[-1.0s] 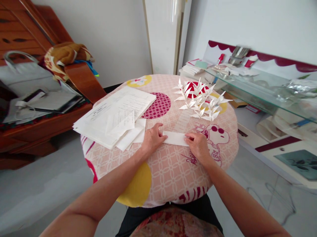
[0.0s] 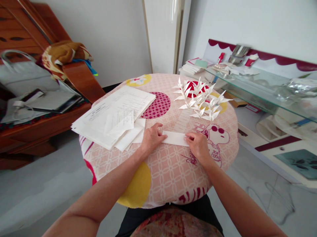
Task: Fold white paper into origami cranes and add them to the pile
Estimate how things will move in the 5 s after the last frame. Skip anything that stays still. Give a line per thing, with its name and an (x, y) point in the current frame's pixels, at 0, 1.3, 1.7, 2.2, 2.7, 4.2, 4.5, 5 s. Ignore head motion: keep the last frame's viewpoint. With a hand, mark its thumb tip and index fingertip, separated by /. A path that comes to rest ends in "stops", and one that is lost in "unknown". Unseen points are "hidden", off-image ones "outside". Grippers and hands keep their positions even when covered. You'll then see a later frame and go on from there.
small white origami paper: (175, 138) (177, 137) (176, 138) (173, 143) (167, 120) (165, 122) stops
left hand: (165, 135)/(163, 126) (165, 146)/(174, 147) (152, 144)/(158, 145) (166, 141)/(167, 120) (161, 113)/(160, 112) (163, 120)/(160, 117) stops
right hand: (186, 138)/(183, 137) (179, 151)/(179, 148) (193, 148)/(191, 151) (186, 138)/(185, 135) (176, 116)/(178, 118) (174, 121)/(172, 118) (174, 120)/(171, 117) (173, 120)/(171, 120)

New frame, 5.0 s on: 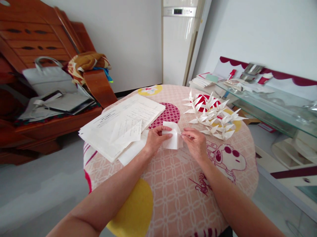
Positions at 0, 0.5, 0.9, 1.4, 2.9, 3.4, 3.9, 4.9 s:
small white origami paper: (172, 136) (172, 134) (172, 136) (174, 139) (174, 147) (175, 150) (174, 151) (176, 140)
left hand: (174, 135)/(171, 130) (175, 134)/(173, 132) (174, 134)/(174, 133) (174, 135)/(178, 135) (175, 139)/(176, 139) (180, 141)/(176, 141) (178, 140)/(173, 139) (177, 138)/(174, 127)
right hand: (183, 136)/(180, 135) (183, 137)/(179, 139) (181, 137)/(177, 136) (182, 137)/(178, 138) (181, 141)/(179, 143) (179, 142)/(178, 144) (181, 138)/(185, 149) (181, 138)/(180, 141)

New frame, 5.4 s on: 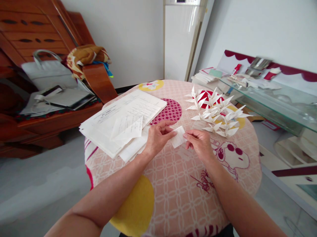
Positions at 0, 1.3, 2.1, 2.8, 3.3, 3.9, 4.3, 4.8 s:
left hand: (178, 133)/(176, 123) (172, 136)/(172, 131) (166, 145)/(178, 145) (167, 149)/(179, 151) (169, 137)/(172, 131) (171, 139)/(174, 131) (168, 140)/(174, 134) (178, 149)/(178, 147)
right hand: (183, 134)/(182, 137) (183, 137)/(181, 135) (185, 146)/(181, 145) (180, 140)/(177, 140) (187, 134)/(180, 135) (181, 135)/(177, 135) (183, 142)/(178, 140) (186, 145)/(178, 144)

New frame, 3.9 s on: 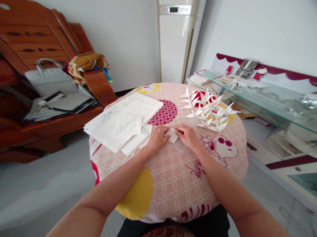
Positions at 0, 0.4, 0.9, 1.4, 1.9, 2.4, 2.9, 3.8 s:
left hand: (168, 136)/(171, 129) (165, 136)/(170, 131) (174, 144)/(174, 142) (172, 144)/(174, 143) (172, 142)/(171, 145) (171, 142)/(171, 144) (169, 140)/(169, 144) (170, 141)/(168, 144)
right hand: (177, 132)/(173, 132) (179, 138)/(174, 136) (181, 140)/(174, 140) (184, 139)/(175, 136) (180, 142)/(174, 141) (177, 139)/(175, 142) stops

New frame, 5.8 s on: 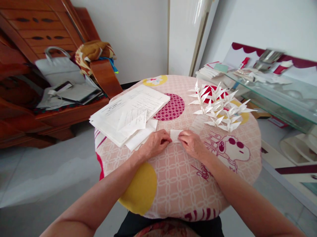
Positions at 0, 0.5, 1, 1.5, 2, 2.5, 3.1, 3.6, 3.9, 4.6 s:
small white origami paper: (175, 136) (176, 136) (176, 135) (176, 136) (178, 137) (175, 145) (173, 139) stops
left hand: (167, 141)/(172, 143) (166, 143)/(173, 144) (168, 145)/(174, 145) (171, 145)/(175, 146) (180, 131)/(182, 127) (173, 136)/(173, 136) (167, 132)/(168, 132) (166, 144)/(172, 143) (168, 145)/(170, 145) (168, 142)/(169, 144)
right hand: (182, 140)/(176, 144) (183, 146)/(174, 144) (180, 146)/(171, 143) (182, 145)/(175, 142) (187, 141)/(181, 138) (183, 140)/(178, 137) (181, 144)/(172, 142) (177, 146)/(171, 148) stops

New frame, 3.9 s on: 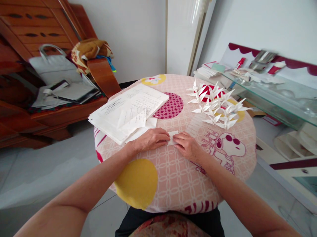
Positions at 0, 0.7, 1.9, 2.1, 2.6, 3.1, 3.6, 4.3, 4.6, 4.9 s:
right hand: (174, 144)/(171, 146) (175, 144)/(171, 147) (176, 140)/(176, 143) (176, 139)/(176, 143) (176, 140)/(176, 143) (176, 140)/(176, 143) (176, 140)/(176, 143) (180, 142)/(177, 144) (184, 143)/(178, 144) (179, 141)/(178, 144)

